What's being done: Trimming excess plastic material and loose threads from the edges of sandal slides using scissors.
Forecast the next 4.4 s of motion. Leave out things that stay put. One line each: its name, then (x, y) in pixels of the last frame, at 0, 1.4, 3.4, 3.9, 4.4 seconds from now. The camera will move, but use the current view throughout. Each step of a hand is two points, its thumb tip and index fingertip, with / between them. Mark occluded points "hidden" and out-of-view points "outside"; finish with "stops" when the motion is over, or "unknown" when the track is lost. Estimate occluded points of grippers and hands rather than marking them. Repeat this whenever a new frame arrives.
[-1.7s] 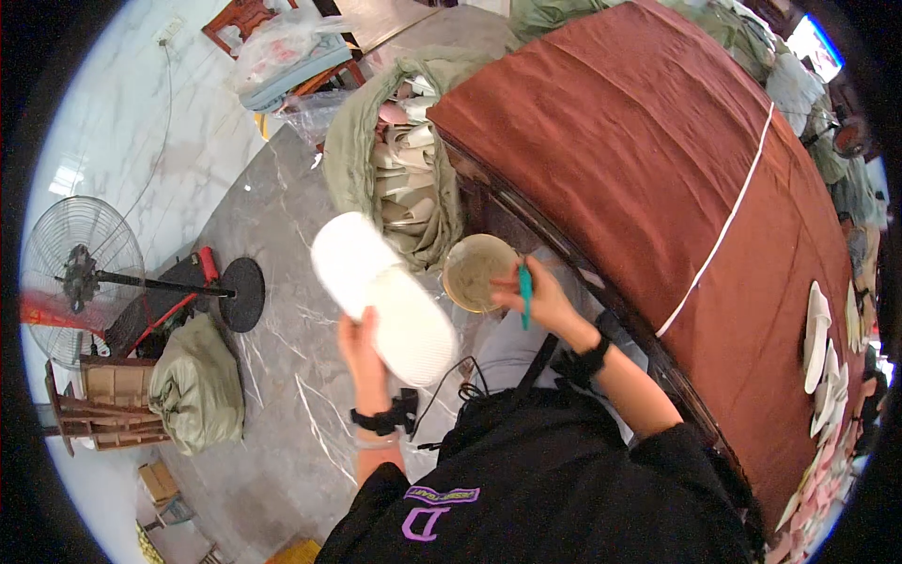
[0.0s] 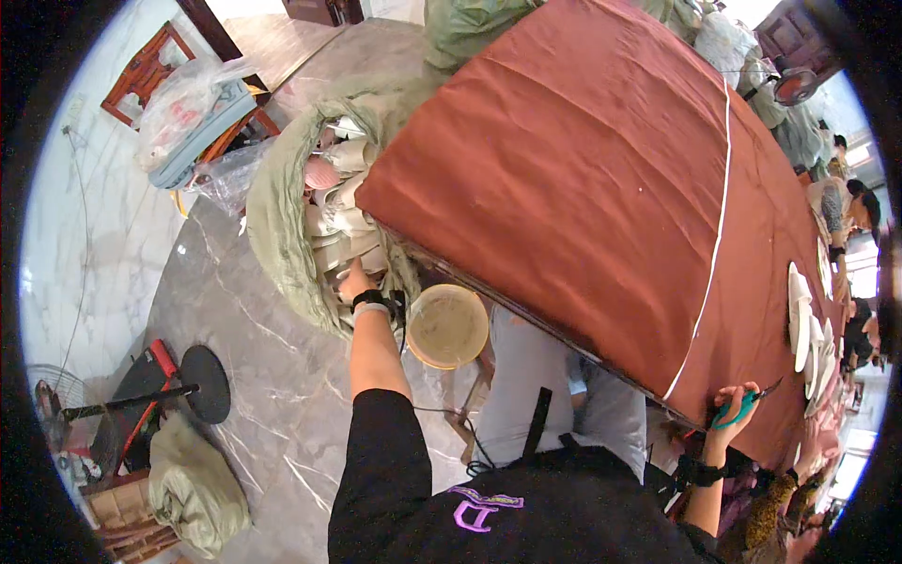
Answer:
teal-handled scissors: (741, 406) (730, 402) (411, 369) (411, 385) (591, 421)
green woven sack of slides: (327, 211) (330, 217) (336, 249) (348, 258) (310, 274)
left hand: (355, 254)/(357, 269) (369, 299)/(364, 297) (319, 308)/(327, 300) (388, 236)/(390, 240) (328, 326)/(321, 292)
right hand: (741, 388)/(747, 381) (725, 385)/(735, 376) (397, 369)/(404, 344) (402, 392)/(405, 369) (573, 440)/(570, 411)

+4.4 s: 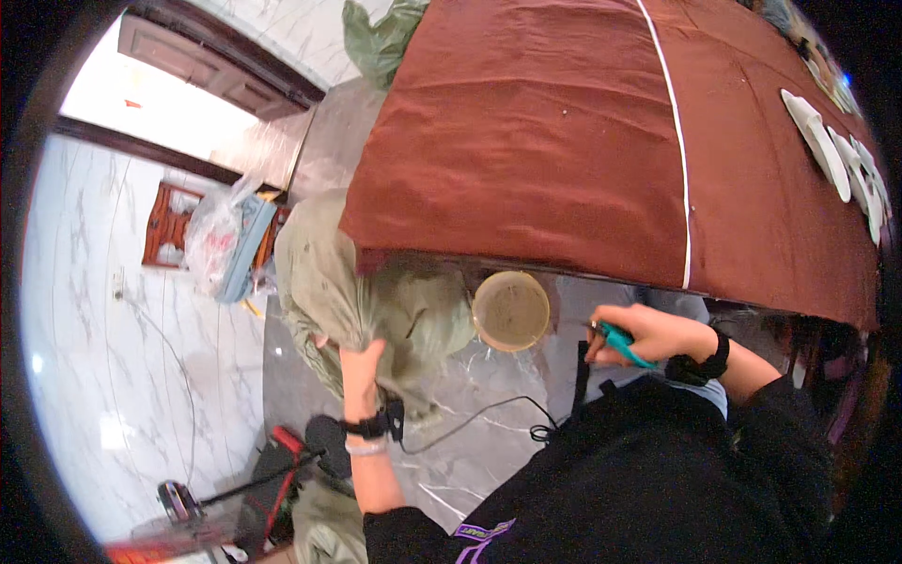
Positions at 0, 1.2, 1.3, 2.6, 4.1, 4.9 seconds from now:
teal-handled scissors: (615, 338) (674, 295) (678, 291) (692, 286) (739, 299) (754, 320)
green woven sack of slides: (364, 310) (393, 327) (391, 325) (389, 314) stops
nested pair of white slides: hidden hidden hidden hidden (559, 228) (616, 270)
thin plastic tie string: hidden hidden hidden hidden (618, 122) (681, 176)
left hand: (381, 339)/(369, 317) (550, 291)/(539, 281) (552, 290)/(539, 277) (455, 309)/(454, 304) (539, 282)/(523, 245) (610, 319)/(576, 274)
right hand: (598, 361)/(593, 336) (650, 311)/(633, 285) (657, 301)/(639, 277) (691, 293)/(664, 255) (752, 296)/(701, 278) (774, 334)/(725, 333)

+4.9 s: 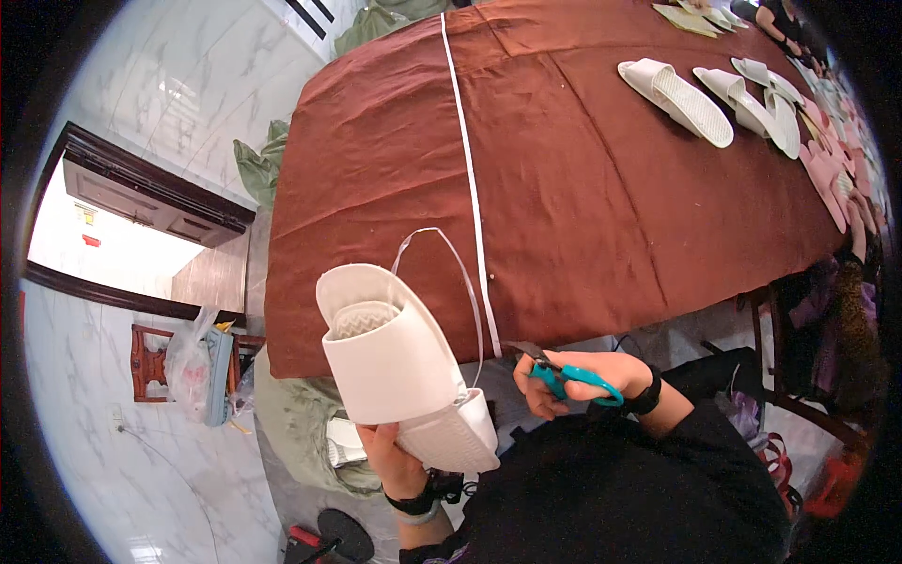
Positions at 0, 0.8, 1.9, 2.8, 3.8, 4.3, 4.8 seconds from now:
teal-handled scissors: (555, 374) (552, 364) (548, 296) (748, 198) (792, 216) (801, 129) (705, 173)
nested pair of white slides: (402, 369) (414, 348) (474, 312) (712, 166) (756, 172) (779, 84) hidden
thin plastic tie string: (454, 257) (482, 248) (528, 193) (322, 466) hidden hidden hidden
left hand: (392, 414)/(374, 381) (400, 393)/(386, 369) (452, 373)/(423, 325) (290, 459)/(301, 451) (418, 377)/(411, 374) (412, 397)/(400, 388) (362, 459)/(355, 455)
right hand: (572, 387)/(533, 391) (562, 377)/(505, 363) (503, 342)/(499, 284) (721, 181)/(727, 150) (788, 183)/(777, 164) (794, 102)/(785, 97) (695, 159)/(681, 143)

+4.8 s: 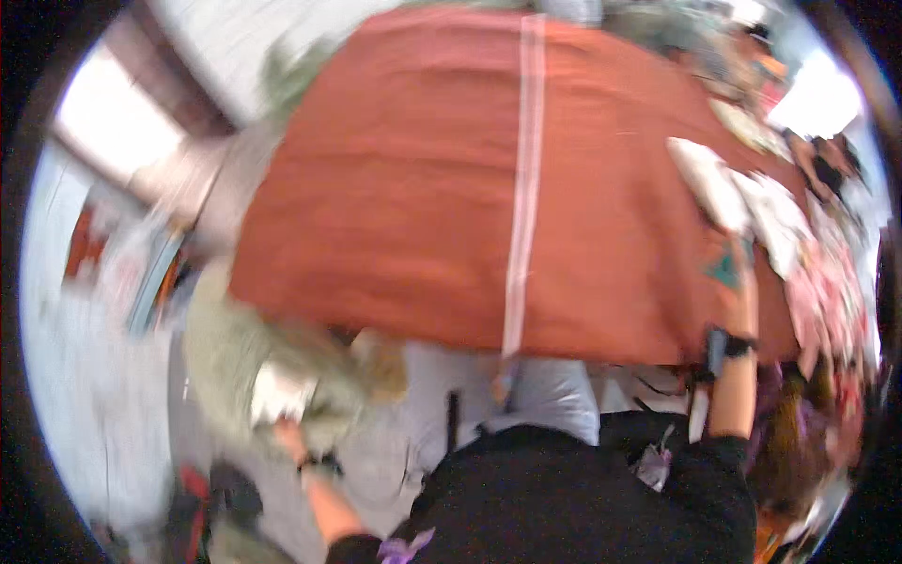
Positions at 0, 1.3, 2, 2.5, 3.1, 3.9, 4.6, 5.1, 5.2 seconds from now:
teal-handled scissors: (724, 265) (708, 343) (484, 431) (531, 422) (542, 413) (489, 347) (380, 364) (364, 362) (364, 361)
nested pair of white slides: hidden (303, 387) (296, 425) (362, 401) (365, 395) (331, 365) (244, 493) (264, 477) (263, 472)
thin plastic tie string: hidden hidden (371, 418) (441, 377) (426, 308) (426, 376) (335, 378) (355, 374) hidden
left hand: (285, 422)/(278, 416) (278, 385)/(283, 393) (286, 434)/(306, 420) (374, 407)/(388, 409) (350, 391)/(388, 395) (321, 394)/(310, 375) (232, 505)/(231, 487) (248, 493)/(251, 472) (246, 487)/(251, 467)
right hand: (723, 252)/(713, 234) (716, 315)/(683, 303) (478, 453)/(445, 403) (539, 431)/(474, 437) (562, 423)/(497, 444) (448, 385)/(468, 339) (362, 386)/(365, 354) (366, 366)/(354, 346) (367, 367)/(357, 346)

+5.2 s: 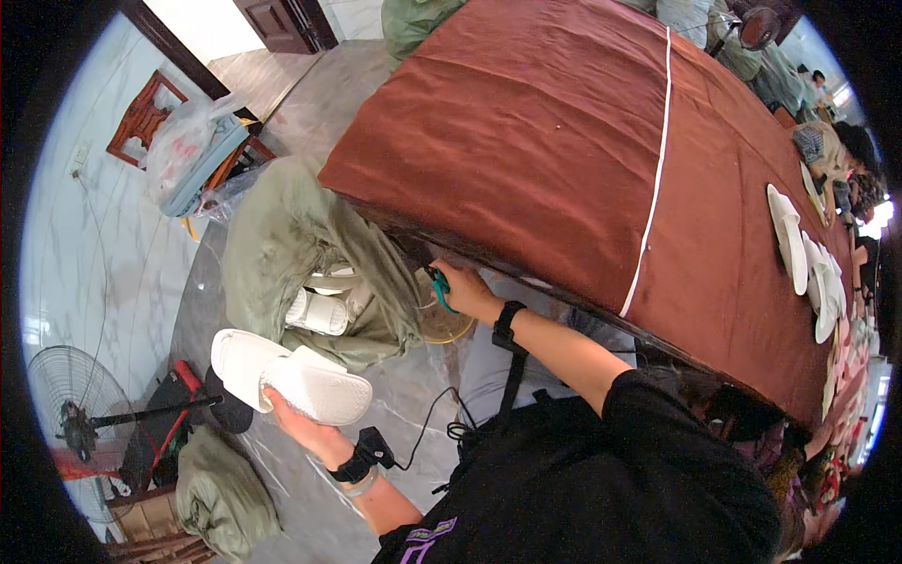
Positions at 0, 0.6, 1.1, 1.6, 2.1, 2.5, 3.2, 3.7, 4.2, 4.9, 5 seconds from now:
teal-handled scissors: (438, 285) (575, 329) (685, 363) (691, 366) (674, 376) (776, 336) (742, 304) (704, 311) stops
nested pair of white slides: (290, 378) (481, 206) (706, 347) (666, 332) (648, 311) (772, 264) hidden hidden hidden hidden hidden
nested pair of white slides: hidden hidden hidden hidden hidden hidden hidden (312, 314) (321, 310) (309, 347) (290, 330)
left hand: (267, 391)/(276, 369) (523, 233)/(538, 207) (663, 255)/(655, 204) (606, 276)/(581, 232) (607, 283)/(601, 251) (593, 271)/(593, 244) (337, 312)/(336, 306) (327, 331)/(325, 336) (312, 311)/(315, 315) (310, 365)/(306, 359) (281, 349)/(279, 343)
right hand: (439, 292)/(436, 267) (543, 375)/(552, 330) (658, 376)/(671, 347) (677, 370)/(680, 352) (659, 381)/(658, 356) (774, 316)/(771, 313) (732, 298)/(734, 278) (712, 298)/(698, 284) (718, 295)/(702, 291) (714, 293)/(696, 282) (713, 294)/(695, 281)

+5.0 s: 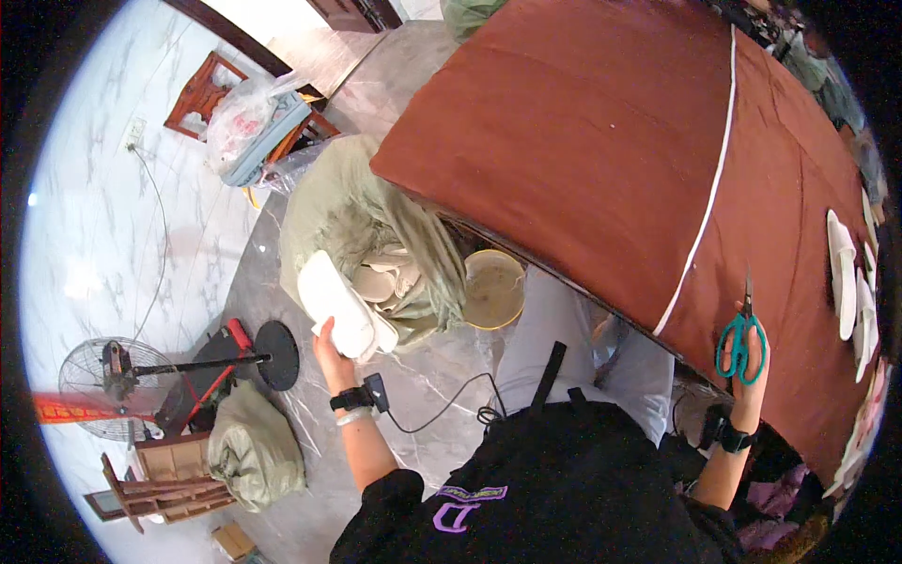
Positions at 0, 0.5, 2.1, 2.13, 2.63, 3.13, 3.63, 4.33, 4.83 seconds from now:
teal-handled scissors: (743, 338) (743, 340) (789, 409) (789, 413) (788, 389) (768, 334) (746, 354) (767, 254) (715, 249)
nested pair of white slides: (338, 305) (112, 133) (787, 359) (789, 361) (784, 332) (747, 267) (611, 231) (582, 241) (548, 282)
single white slide: hidden (268, 140) (667, 270) (668, 266) (700, 237) stops
single white slide: hidden (399, 174) (669, 184) (670, 184) (673, 177) stops
left hand: (327, 322)/(327, 316) (70, 229)/(94, 175) (617, 66)/(635, 88) (617, 54)/(635, 75) (650, 110)/(629, 44) (729, 307)/(734, 224) (606, 218)/(650, 195) (571, 200)/(635, 185) (521, 260)/(605, 221)
right hand: (754, 323)/(738, 305) (755, 330)/(740, 308) (798, 393)/(791, 359) (801, 398)/(796, 367) (800, 378)/(788, 334) (734, 348)/(770, 284) (757, 354)/(719, 329) (789, 231)/(747, 242) (734, 224)/(697, 241)

